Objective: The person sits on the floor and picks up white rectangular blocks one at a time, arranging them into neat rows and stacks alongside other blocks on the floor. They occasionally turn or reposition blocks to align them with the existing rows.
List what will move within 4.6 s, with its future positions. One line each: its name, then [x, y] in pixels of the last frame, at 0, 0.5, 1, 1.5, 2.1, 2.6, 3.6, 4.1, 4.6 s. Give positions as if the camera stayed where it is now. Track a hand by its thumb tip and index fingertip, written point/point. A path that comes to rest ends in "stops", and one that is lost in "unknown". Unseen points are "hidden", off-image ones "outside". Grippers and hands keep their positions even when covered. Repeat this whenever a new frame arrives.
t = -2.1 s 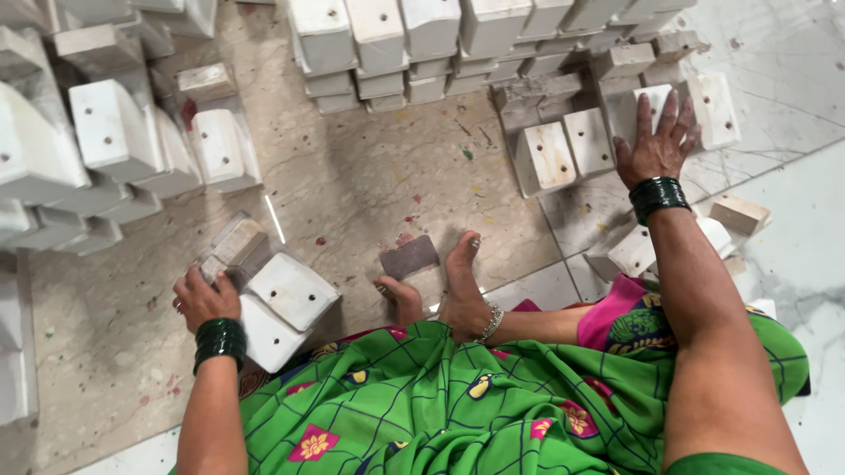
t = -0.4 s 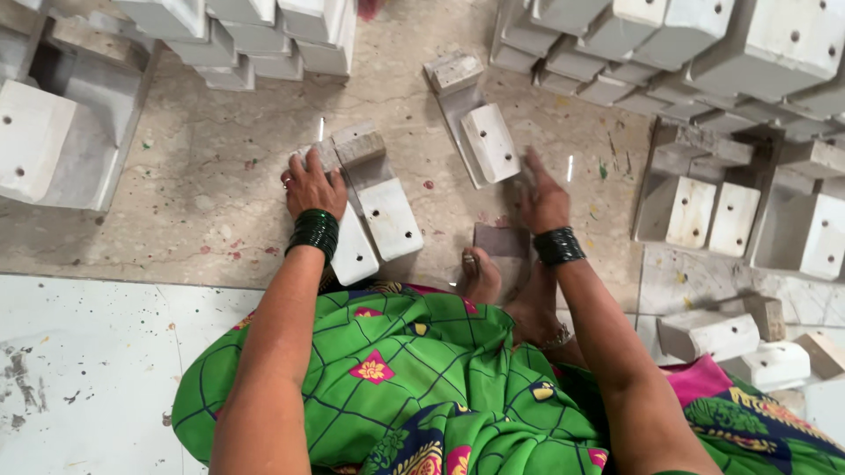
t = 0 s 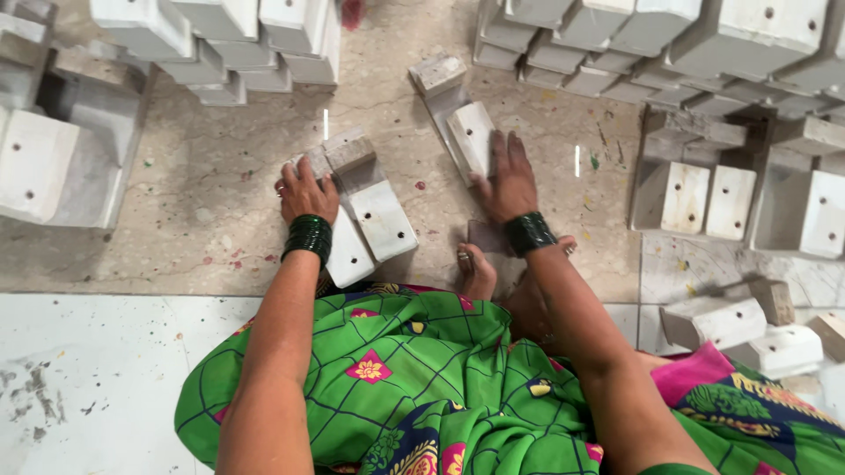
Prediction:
narrow white block with two holes: [462, 121] [456, 140] [468, 152] stops
wide white block with two holes: [374, 205] [374, 205] [371, 188] [449, 186] [774, 194] [775, 195] [777, 203] stops
white block with grey base: [341, 240] [341, 240] [341, 240] [341, 240] [341, 240] [341, 240] [352, 221] [480, 237] [438, 199]
left hand: [328, 177]/[305, 156] [337, 183]/[314, 164] [331, 172]/[308, 153] [326, 171]/[304, 157] [318, 170]/[297, 151] [317, 175]/[296, 155] [353, 210]/[313, 177] [441, 221]/[433, 186] [444, 222]/[452, 203]
right hand: [476, 176]/[498, 135] [453, 207]/[465, 161] [382, 243]/[383, 190] [455, 233]/[472, 175] [723, 216]/[764, 180] [734, 210]/[768, 183] [600, 186]/[622, 153] [507, 238]/[467, 231] [527, 230]/[497, 203]

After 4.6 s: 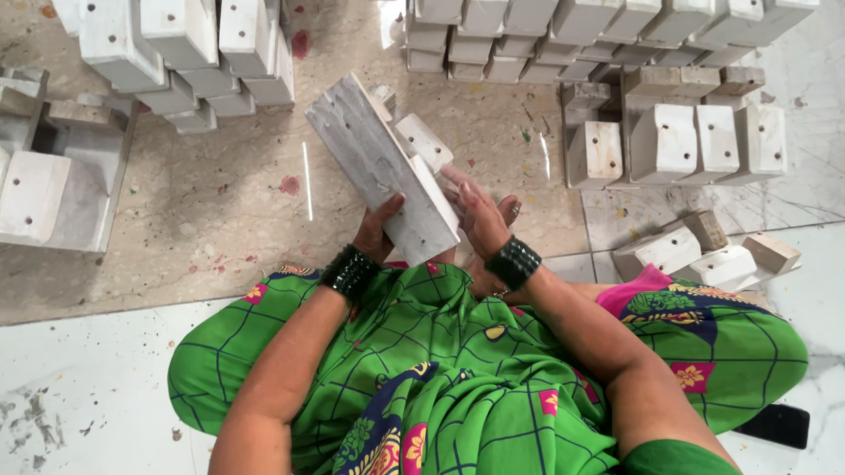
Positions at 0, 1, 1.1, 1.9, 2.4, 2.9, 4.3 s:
narrow white block with two holes: [413, 135] [413, 135] [413, 135] [413, 135] [389, 123] [332, 214] [330, 203]
white block with grey base: [383, 169] [615, 129] [616, 122] [623, 128] stops
white block with two holes: [247, 33] [247, 33] [247, 33] [247, 33] [247, 33] [247, 33] [276, 44]
off-white block with two holes: [272, 82] [272, 82] [272, 82] [272, 82] [272, 82] [272, 82] [293, 112]
left hand: [398, 197]/[406, 185] [419, 267]/[413, 246] [414, 273]/[408, 254] [405, 263]/[399, 254] [411, 202]/[406, 172] [316, 194]/[294, 184] [338, 197]/[336, 200]
right hand: [467, 188]/[441, 174] [589, 158]/[622, 119] [594, 148]/[625, 108] [540, 160]/[558, 121] [412, 171]/[416, 120] [343, 162]/[339, 143] [310, 79]/[315, 55]

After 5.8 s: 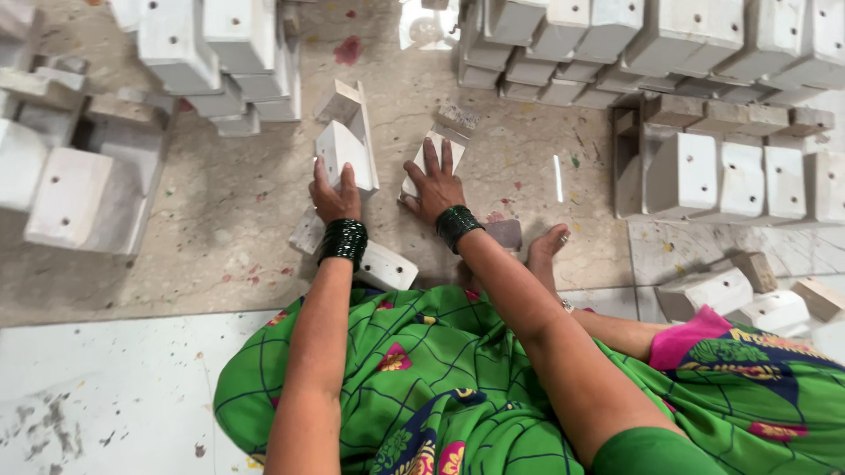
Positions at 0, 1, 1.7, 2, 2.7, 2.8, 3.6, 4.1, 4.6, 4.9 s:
white block with two holes: [343, 142] [369, 148] [450, 171] [528, 193] [512, 192] [506, 200] [634, 157] [637, 163] stops
off-white block with two holes: [437, 156] [614, 166] [614, 175] stops
left hand: [349, 158]/[315, 150] [377, 181]/[343, 153] [422, 177]/[429, 176] [484, 196]/[491, 196] [481, 223]/[487, 213] [481, 238]/[479, 223] [462, 247]/[467, 240] [359, 199]/[348, 172] [370, 231]/[324, 187] [379, 227]/[339, 205]
right hand: [403, 199]/[405, 161] [576, 206]/[583, 170] [515, 194]/[506, 177] [544, 191]/[518, 182] [539, 193]/[520, 173] [523, 195]/[527, 176] [609, 175]/[623, 135] [611, 182]/[631, 150] [596, 179]/[616, 147] [503, 189]/[498, 165]

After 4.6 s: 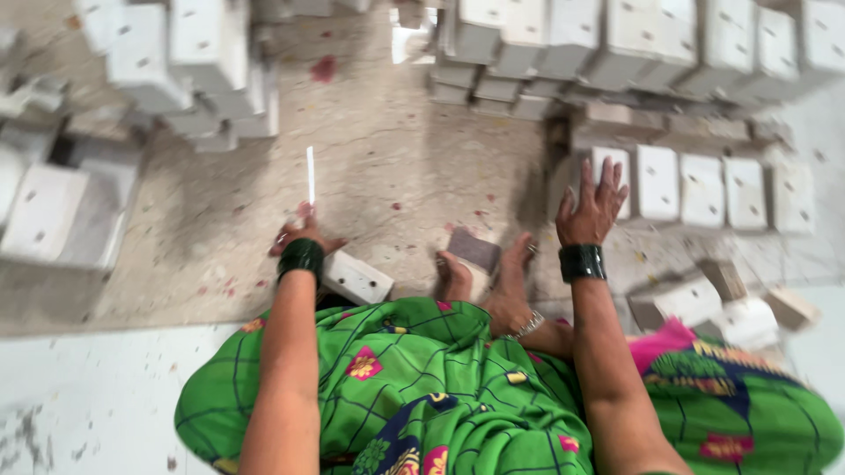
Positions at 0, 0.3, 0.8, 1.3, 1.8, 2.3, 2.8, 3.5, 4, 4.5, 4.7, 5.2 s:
narrow white block with two holes: [343, 272] [347, 274] [354, 286] stops
white block with two holes: [207, 37] [207, 37] [207, 37] [207, 37] [207, 37] [221, 38] [254, 64] [346, 113] [343, 118] [362, 147] [364, 152] [359, 141]
white block with pencil marks: hidden hidden [239, 101] [239, 101] [239, 101] [232, 98] [251, 122] [323, 170] [317, 162] [336, 193] [344, 171] [344, 171]
small white block with two holes: hidden hidden [255, 127] [255, 127] [255, 127] [245, 120] [258, 138] [322, 186] [316, 169] [329, 197] stops
stack of white blocks: [152, 66] [152, 66] [152, 66] [152, 66] [158, 66] [159, 71] [191, 91] [258, 126] [259, 128] [286, 140] [295, 141] [296, 142]
left hand: [350, 244]/[305, 201] [358, 239]/[320, 218] [355, 247]/[336, 220] [257, 164]/[176, 148] [255, 156]/[188, 155] [247, 148]/[203, 153] [267, 171]/[229, 175] [322, 195]/[280, 189] [314, 198]/[276, 198] [331, 215]/[292, 205] [339, 214]/[300, 207] [339, 210]/[310, 207]
right hand: [568, 190]/[585, 160] [478, 201]/[472, 178] [427, 223]/[423, 195] [385, 181]/[390, 155] [270, 73]/[282, 62] [266, 85]/[267, 67] [290, 112]/[286, 87] [363, 155]/[367, 130] [361, 153]/[359, 135] [384, 171]/[377, 158] [394, 171]/[398, 149] [324, 200]/[326, 152]

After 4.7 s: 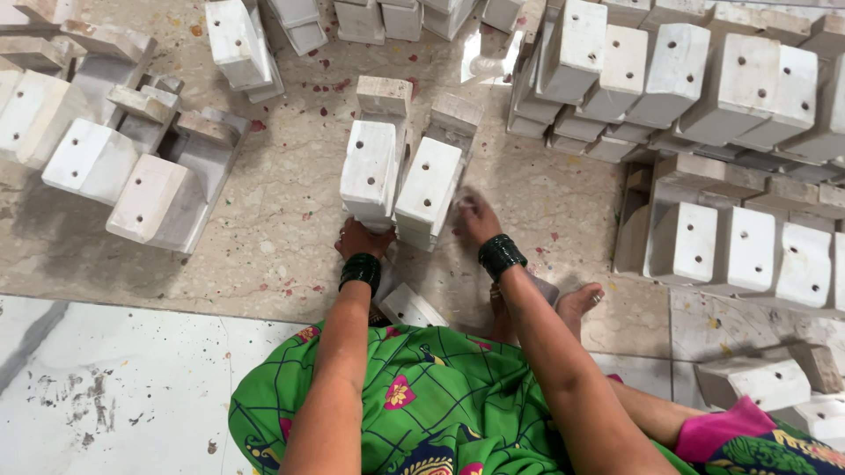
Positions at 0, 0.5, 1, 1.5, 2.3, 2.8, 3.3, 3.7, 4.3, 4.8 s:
white block with two holes: [433, 174] [435, 168] [512, 191] [479, 226] [547, 217] [597, 225] [612, 225] [599, 251] stops
white block with pencil marks: [415, 232] [415, 232] [415, 232] [415, 232] [415, 232] [415, 232] [415, 232] [415, 232] [473, 206] [629, 224]
right hand: [460, 196]/[466, 174] [392, 218]/[402, 173] [529, 217]/[542, 186] [468, 270]/[479, 227] [533, 261]/[548, 214] [569, 264]/[598, 221] [582, 264]/[605, 230] [477, 228]/[503, 188] [462, 244]/[484, 199] [592, 257]/[625, 222]

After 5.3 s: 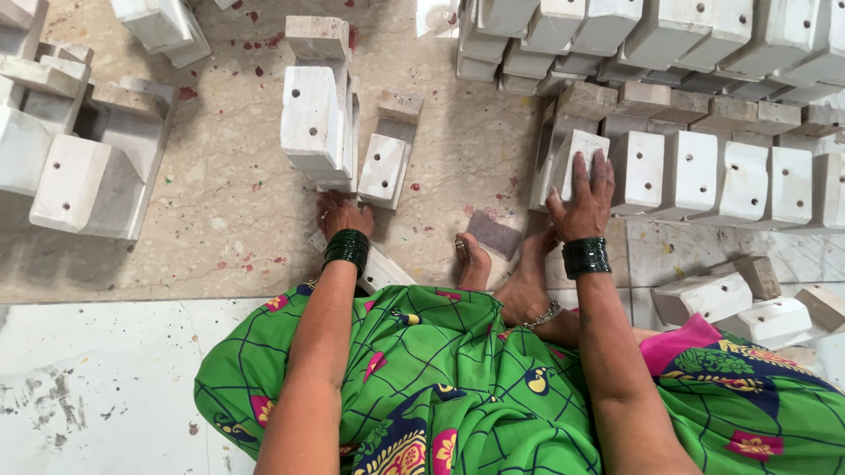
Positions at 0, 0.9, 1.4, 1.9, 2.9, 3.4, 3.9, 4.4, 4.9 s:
small white block with two holes: [388, 156] [405, 154] [469, 160] [503, 148] [496, 147] [478, 157] [481, 148] [511, 161] [521, 150]
left hand: [370, 205]/[326, 184] [413, 197]/[374, 161] [439, 215]/[440, 188] [428, 232]/[434, 223] [447, 219]/[449, 209] [452, 211]/[457, 205] [490, 261]/[488, 251] [491, 272]/[482, 263] [488, 267]/[480, 256]
right hand: [553, 192]/[579, 153] [532, 189]/[549, 153] [453, 217]/[443, 174] [467, 189]/[479, 150] [472, 202]/[469, 166] [487, 220]/[488, 209] [444, 198]/[446, 172] [483, 208]/[483, 186] [491, 213]/[485, 169]

